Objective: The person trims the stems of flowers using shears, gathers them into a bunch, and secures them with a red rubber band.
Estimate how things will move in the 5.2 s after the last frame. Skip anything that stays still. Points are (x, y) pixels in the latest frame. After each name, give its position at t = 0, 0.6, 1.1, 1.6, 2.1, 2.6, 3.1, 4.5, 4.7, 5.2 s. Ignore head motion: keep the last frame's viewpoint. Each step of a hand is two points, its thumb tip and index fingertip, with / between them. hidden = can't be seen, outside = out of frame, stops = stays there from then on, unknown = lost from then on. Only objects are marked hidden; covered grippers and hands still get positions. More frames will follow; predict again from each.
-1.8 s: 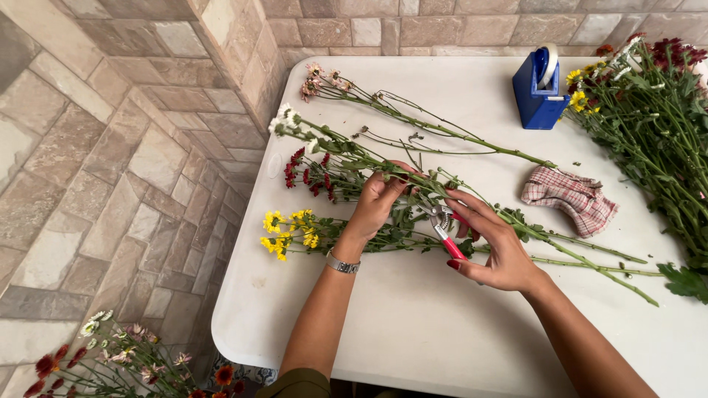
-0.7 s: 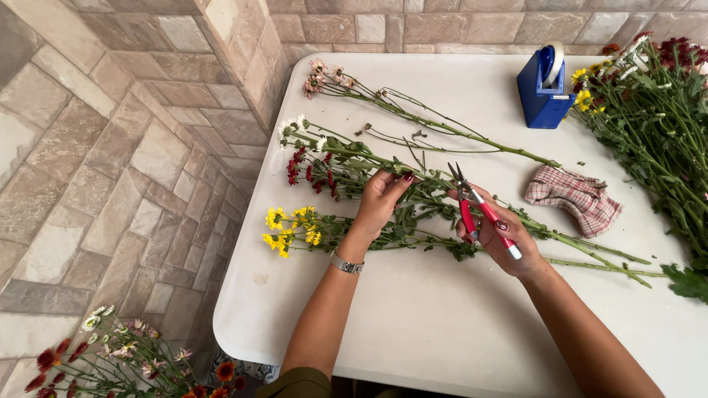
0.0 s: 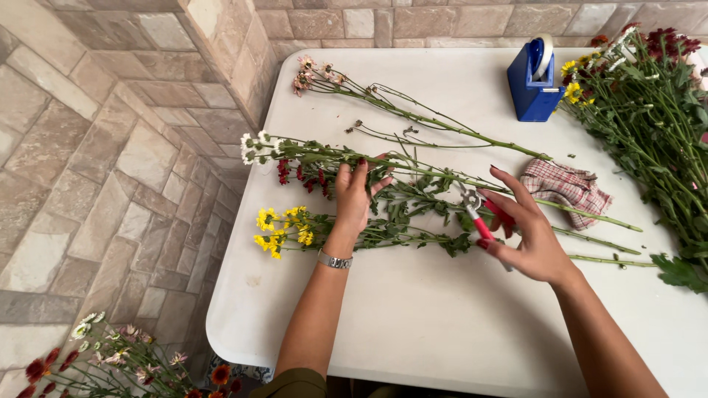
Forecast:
red-handled shears: (482, 217) (469, 217) (497, 226) (495, 223) (497, 218) (528, 222) (541, 222) (511, 238) (535, 236) (541, 255)
white flower stem: (426, 174) (434, 176) (420, 180) (405, 173) (401, 173) (415, 170) (428, 165) (407, 154) (406, 160) (421, 169)
left hand: (363, 162)/(365, 164) (395, 171)/(383, 147) (404, 174)/(378, 159) (400, 176)/(375, 159) (396, 173)/(365, 154) (400, 161)/(373, 152) (460, 167)/(444, 165) (439, 178)/(432, 171) (432, 174)/(423, 167) (417, 166)/(410, 166)
right hand: (482, 248)/(482, 191) (467, 252)/(482, 197) (497, 264)/(523, 212) (495, 252)/(516, 210) (497, 247)/(511, 213) (523, 255)/(552, 209) (525, 255)/(565, 213) (520, 267)/(524, 236) (526, 265)/(546, 233) (537, 270)/(532, 243)

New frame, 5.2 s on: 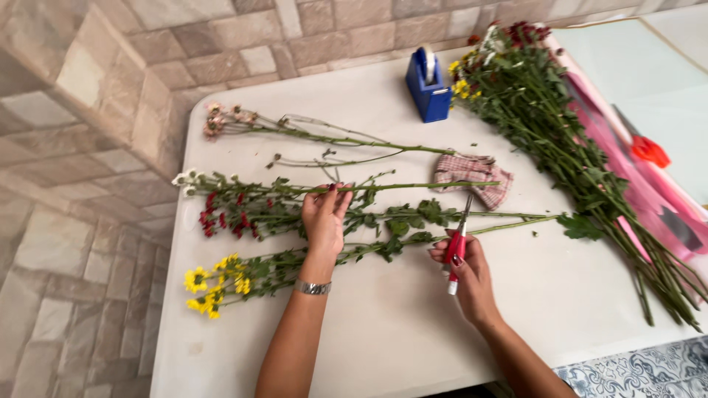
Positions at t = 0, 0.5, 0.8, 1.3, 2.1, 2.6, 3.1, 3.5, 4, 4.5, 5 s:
red-handled shears: (457, 243) (483, 223) (481, 225) (479, 222) (471, 230) (478, 236) (503, 236) (521, 232) (514, 233) (499, 235) (403, 228)
white flower stem: (337, 189) (339, 188) (337, 188) (337, 189) (334, 192) (331, 191) (336, 193) (342, 153) (327, 137) (318, 150) (318, 150)
left hand: (333, 187)/(327, 188) (338, 187)/(331, 188) (336, 187)/(330, 189) (338, 189)/(331, 189) (341, 191)/(334, 191) (341, 188)/(333, 189) (341, 191)/(334, 191) (355, 152)/(345, 152) (349, 131)/(343, 138) (331, 128)/(328, 133) (245, 183)/(252, 179)
right hand: (454, 259)/(450, 233) (478, 231)/(476, 213) (478, 232)/(476, 214) (477, 229)/(473, 212) (467, 238)/(463, 230) (474, 246)/(466, 235) (508, 241)/(494, 230) (530, 244)/(506, 224) (518, 247)/(496, 231) (505, 248)/(485, 231) (406, 248)/(396, 216)

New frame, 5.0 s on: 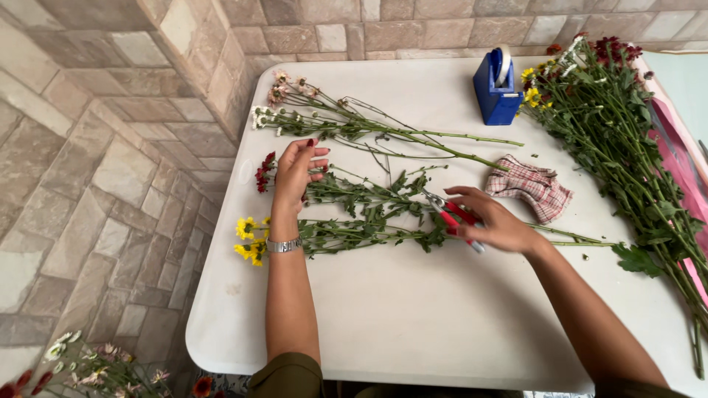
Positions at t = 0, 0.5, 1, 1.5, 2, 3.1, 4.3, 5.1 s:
red-handled shears: (451, 216) (416, 213) (401, 219) (422, 195) (454, 189) (470, 193) (508, 193) (512, 186)
dark red flower stem: (420, 205) (409, 204) (411, 201) (440, 182) (441, 178) (401, 173) stops
left hand: (311, 143)/(317, 142) (219, 146)/(228, 141) (239, 139)/(244, 137) (319, 183)/(330, 192) (384, 167)/(388, 166) (366, 157)/(366, 142) (357, 154)/(353, 161) (452, 181)/(458, 166)
right hand: (452, 234)/(446, 204) (415, 225)/(411, 207) (407, 241)/(402, 206) (424, 225)/(433, 181) (471, 191)/(448, 183) (467, 206)/(459, 179) (487, 219)/(523, 182) (487, 205)/(524, 170)

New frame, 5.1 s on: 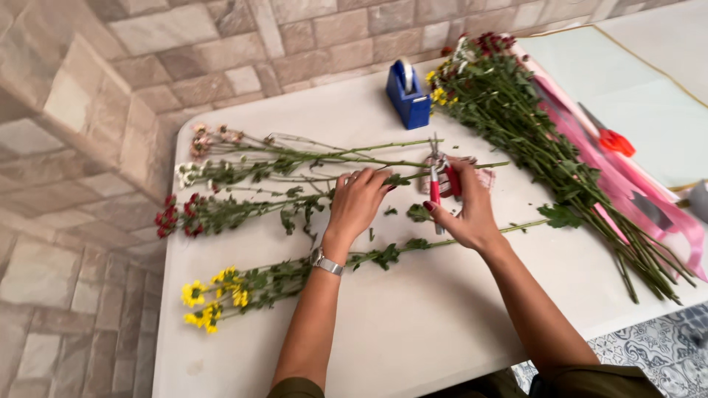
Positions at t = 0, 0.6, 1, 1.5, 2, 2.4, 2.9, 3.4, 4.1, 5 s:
red-handled shears: (439, 179) (506, 200) (495, 190) (494, 192) (492, 197) (495, 212) (459, 213) (479, 209) (424, 145) (403, 270)
dark red flower stem: (337, 193) (340, 186) (340, 190) (342, 190) (341, 190) (341, 191) (340, 198) (344, 229) (316, 158) (326, 163)
left hand: (389, 188)/(390, 173) (399, 172)/(398, 178) (402, 175)/(401, 181) (402, 177)/(399, 186) (402, 179)/(399, 187) (401, 184)/(399, 190) (402, 197)/(403, 203) (356, 240)/(360, 221) (295, 159)/(299, 154) (299, 271)/(297, 253)
right hand: (422, 202)/(445, 163) (496, 207)/(514, 179) (484, 200)/(502, 176) (488, 198)/(499, 175) (484, 207)/(495, 191) (486, 224)/(494, 209) (449, 244)/(466, 199) (470, 226)/(483, 199) (413, 150)/(426, 142) (410, 288)/(394, 264)

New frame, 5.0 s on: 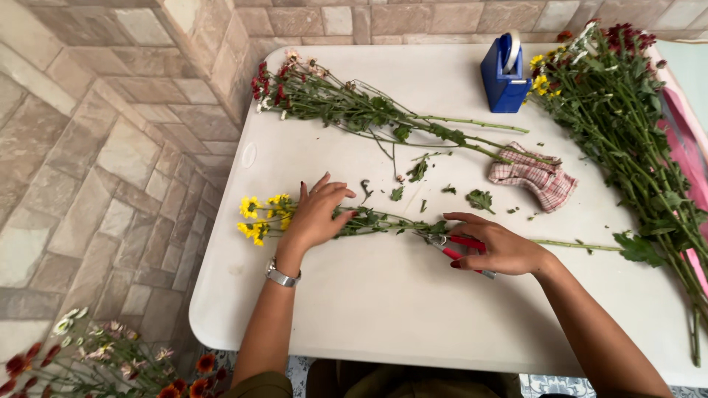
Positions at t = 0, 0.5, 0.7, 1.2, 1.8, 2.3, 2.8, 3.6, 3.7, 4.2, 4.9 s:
red-handled shears: (456, 247) (453, 238) (460, 226) (450, 215) (445, 204) (438, 193) (432, 203) (482, 198) (482, 198) (479, 212) (493, 212)
yellow flower stem: (415, 227) (414, 217) (418, 196) (422, 177) (420, 171) (433, 170) (439, 170) (440, 167) (435, 168) (393, 175) (406, 171)
left hand: (350, 217)/(353, 200) (350, 202)/(347, 202) (360, 172)/(354, 172) (353, 167)/(354, 167) (343, 165)/(342, 160) (351, 163)/(357, 156) (384, 168)/(396, 162) (369, 156)/(385, 159) (368, 156)/(383, 158) (371, 159)/(384, 158) (363, 158)/(379, 157)
right hand: (460, 265)/(446, 238) (459, 262)/(457, 232) (460, 255)/(463, 216) (451, 249)/(467, 201) (444, 234)/(462, 188) (434, 222)/(449, 180) (432, 237)/(446, 185) (474, 227)/(505, 177) (474, 228)/(505, 179) (475, 249)/(494, 197) (489, 243)/(514, 196)

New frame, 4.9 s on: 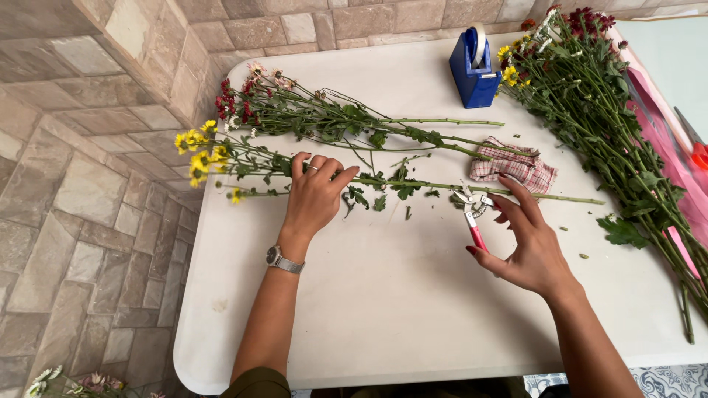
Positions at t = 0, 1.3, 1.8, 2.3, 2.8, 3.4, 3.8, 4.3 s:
red-handled shears: (473, 217) (528, 212) (574, 211) (573, 208) (557, 210) (555, 213) (553, 238) (517, 226)
yellow flower stem: (382, 182) (407, 176) (408, 178) (401, 180) (401, 182) (396, 183) (382, 187) (381, 212)
left hand: (336, 174)/(352, 171) (451, 171)/(457, 171) (456, 175)/(459, 180) (455, 180)/(459, 186) (453, 183)/(460, 189) (447, 184)/(454, 189) (450, 195)/(448, 202) (420, 230)/(429, 216)
right hand: (473, 249)/(493, 199) (513, 229)/(537, 191) (569, 217)/(589, 187) (570, 213)/(583, 186) (556, 211)/(570, 194) (549, 216)/(563, 203) (531, 250)/(567, 209) (508, 241)/(518, 214)

